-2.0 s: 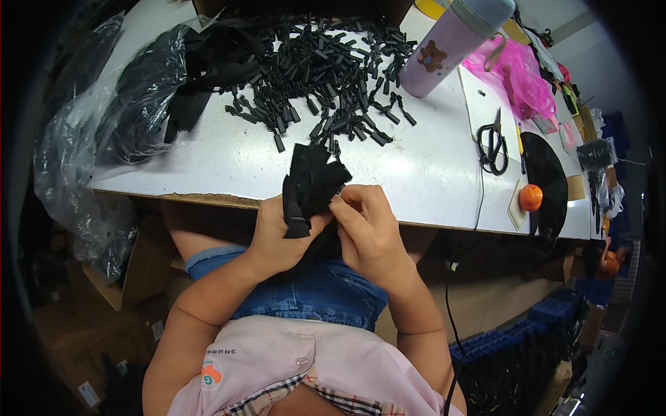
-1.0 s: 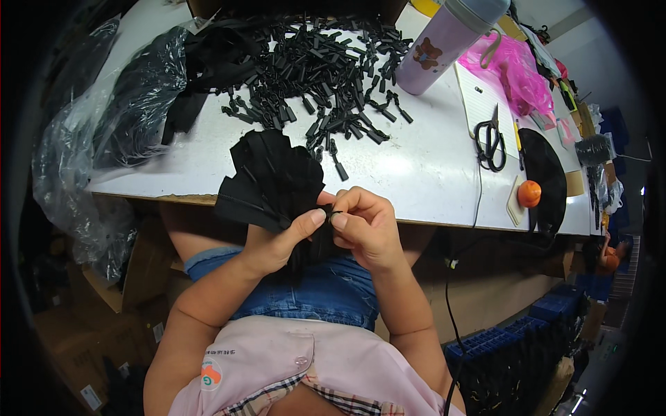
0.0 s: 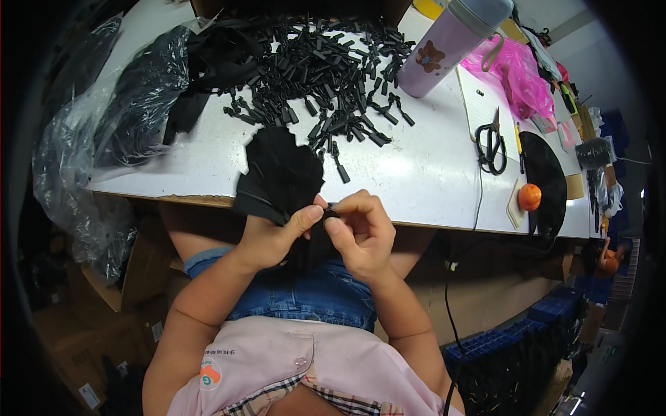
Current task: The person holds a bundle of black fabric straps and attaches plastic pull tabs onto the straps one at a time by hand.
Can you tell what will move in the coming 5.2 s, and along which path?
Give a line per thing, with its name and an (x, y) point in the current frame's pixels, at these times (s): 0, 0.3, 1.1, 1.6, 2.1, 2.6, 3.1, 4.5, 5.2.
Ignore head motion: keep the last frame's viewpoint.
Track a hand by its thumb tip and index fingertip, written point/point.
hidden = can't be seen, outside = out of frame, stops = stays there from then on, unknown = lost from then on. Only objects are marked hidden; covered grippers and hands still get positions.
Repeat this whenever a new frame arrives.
bundle of black fabric straps: (281, 182) (275, 176) (262, 249) (272, 184) (300, 193) (297, 187) (271, 195) (285, 194) (281, 183)
black plastic pull tab: (339, 165) (339, 165) (339, 165) (350, 153) (340, 209) (339, 214) (331, 205) (331, 208) (333, 213)
left hand: (320, 211)/(320, 201) (311, 200)/(310, 190) (317, 230)/(316, 221) (307, 202)/(307, 193) (329, 214)/(328, 207) (328, 215)/(328, 200) (321, 214)/(323, 196) (323, 214)/(330, 196) (321, 216)/(324, 202)
right hand: (336, 216)/(336, 213) (314, 243)/(321, 229) (328, 218)/(325, 221) (352, 157)/(355, 150) (345, 216)/(344, 202) (350, 214)/(343, 203) (333, 218)/(337, 212) (333, 215)/(337, 213) (333, 223)/(334, 219)

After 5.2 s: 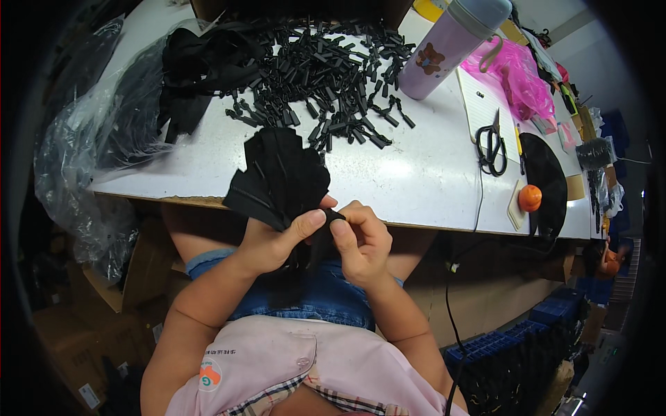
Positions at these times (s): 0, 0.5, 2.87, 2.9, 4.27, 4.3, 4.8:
bundle of black fabric straps: (281, 185) (267, 171) (268, 185) (262, 185) (287, 190) (290, 190) (276, 186)
black plastic pull tab: (333, 214) (317, 185) hidden hidden hidden hidden hidden
left hand: (321, 217)/(323, 203) (301, 189)/(304, 189) (308, 206)/(320, 203) (302, 204)/(317, 200) (302, 197)/(320, 211) (304, 201)/(323, 212) (307, 219)/(313, 210)
right hand: (333, 224)/(334, 220) (310, 242)/(314, 229) (332, 186)/(359, 144) (335, 180)/(364, 135) (337, 277)/(334, 260) (327, 275)/(325, 258) (319, 200)/(325, 167)

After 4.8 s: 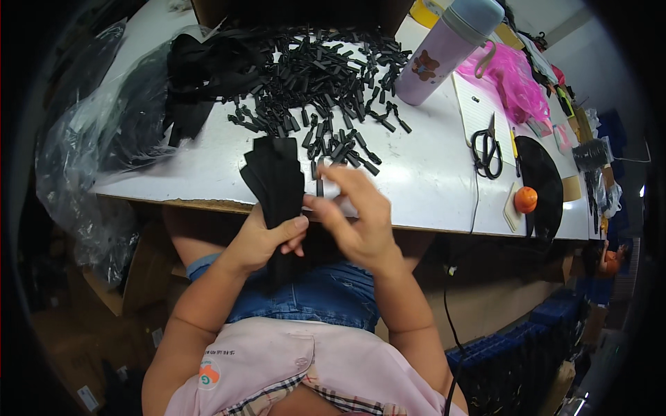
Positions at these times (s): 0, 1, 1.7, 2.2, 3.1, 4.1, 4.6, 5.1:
bundle of black fabric straps: (278, 189) (279, 196) (271, 193) (288, 201) (276, 193) (285, 188) (299, 183) (272, 190)
black plastic pull tab: (367, 165) (367, 165) (368, 169) (337, 209) (330, 211) (335, 215) hidden hidden
left hand: (307, 222)/(313, 213) (314, 240)/(311, 226) (309, 223)/(312, 214) (328, 223)/(326, 210) (319, 222)/(322, 203) (320, 225)/(323, 215) (314, 216)/(317, 209) (317, 227)/(313, 222)
right hand: (319, 203)/(325, 171) (321, 236)/(325, 222) (370, 177)/(374, 163) (350, 219)/(354, 209) (333, 223)/(336, 218) (332, 229)/(335, 223) (319, 222)/(323, 200) (326, 226)/(324, 225)

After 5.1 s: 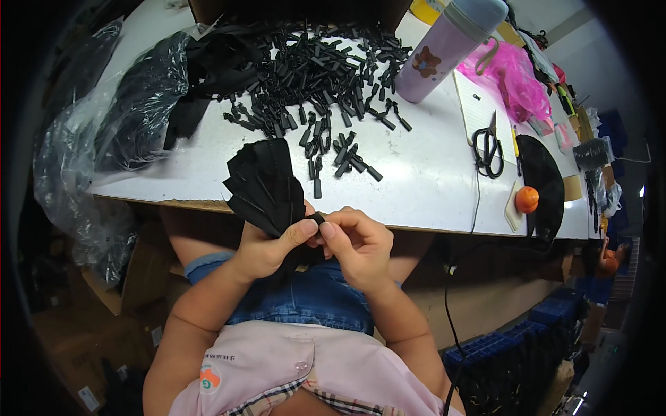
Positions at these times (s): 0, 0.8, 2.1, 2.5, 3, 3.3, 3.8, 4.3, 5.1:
bundle of black fabric straps: (270, 190) (277, 186) (307, 200) (292, 194) (266, 204) (279, 204) (295, 210) (287, 206) (277, 189)
black plastic pull tab: (343, 165) (377, 158) (334, 228) (329, 221) (327, 217) (334, 222) (332, 224) (326, 227) hidden
left hand: (316, 229)/(312, 224) (308, 212)/(311, 202) (324, 234)/(329, 215) (321, 231)/(324, 211) (316, 225)/(321, 206) (318, 230)/(325, 218) (320, 233)/(322, 215) (319, 232)/(314, 227) (315, 231)/(310, 213)
right hand: (325, 228)/(323, 226) (368, 156)/(373, 154) (342, 225)/(341, 220) (336, 224)/(334, 216) (330, 224)/(336, 218) (330, 231)/(331, 230) (330, 230)/(328, 231) (331, 232)/(338, 223) (325, 223)/(329, 219)

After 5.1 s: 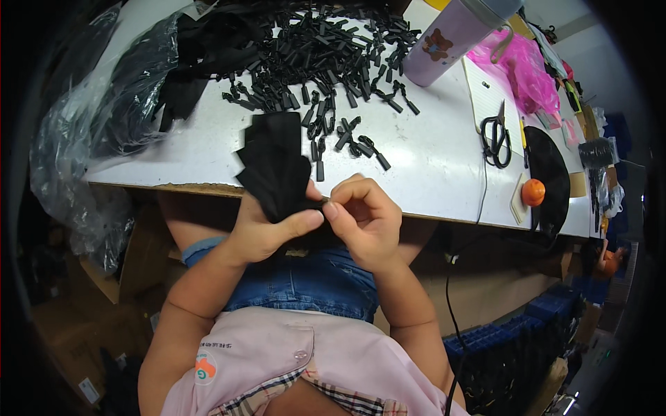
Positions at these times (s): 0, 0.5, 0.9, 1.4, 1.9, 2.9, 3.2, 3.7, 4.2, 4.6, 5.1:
bundle of black fabric straps: (276, 172) (280, 216) (289, 170) (304, 177) (276, 176) (293, 174) (291, 170) (304, 170) (283, 242) (277, 169) (301, 171)
black plastic pull tab: (343, 139) (343, 139) (367, 149) (336, 192) (330, 194) (335, 200) (330, 203) hidden hidden hidden hidden
black plastic pull tab: (363, 149) (363, 149) (363, 149) (363, 149) (363, 149) (363, 149) (363, 149) (363, 149) (363, 149) (366, 153) (371, 160)
black plastic pull tab: (379, 157) (379, 157) (379, 157) (379, 157) (379, 157) (379, 157) (379, 157) (379, 157) (379, 157) (366, 169) (352, 182)
left hand: (316, 216)/(311, 197) (320, 213)/(320, 207) (319, 192)/(324, 186) (328, 201)/(327, 190) (321, 200)/(322, 179) (322, 202)/(327, 189) (319, 196)/(319, 191) (319, 215)/(323, 192) (324, 221)/(329, 208) (312, 193)/(319, 187) (328, 200)/(330, 194)
right hand: (327, 207)/(330, 203) (330, 205)/(327, 198) (373, 153)/(374, 147) (341, 199)/(346, 191) (333, 203)/(338, 195) (334, 207)/(334, 206) (326, 217)/(332, 207) (320, 210)/(326, 197) (329, 207)/(326, 207) (361, 145)/(372, 146) (374, 158)/(382, 156)

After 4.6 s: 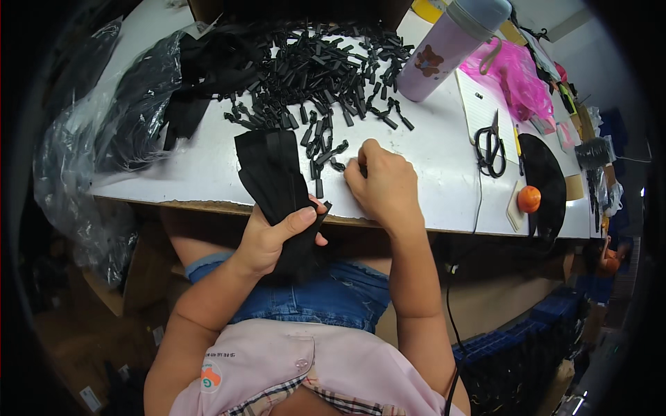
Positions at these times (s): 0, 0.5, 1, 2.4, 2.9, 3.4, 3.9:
bundle of black fabric straps: (278, 187) (301, 188) (330, 191) (284, 199) (280, 194) (291, 187) (289, 194)
black plastic pull tab: (362, 170) (367, 177) (372, 184) (340, 213) (336, 214) stops
black plastic pull tab: (361, 183) (350, 198) (359, 192) (368, 187) stops
left hand: (311, 209)/(318, 204) (327, 216)/(329, 210) (348, 220)/(353, 207) (332, 222)/(332, 203) stops
right hand: (358, 162)/(369, 162) (371, 174)/(379, 172) (386, 179)/(389, 175) (343, 224)/(349, 213) (340, 222)/(347, 216) (344, 225)/(349, 226) (335, 225)/(339, 224)

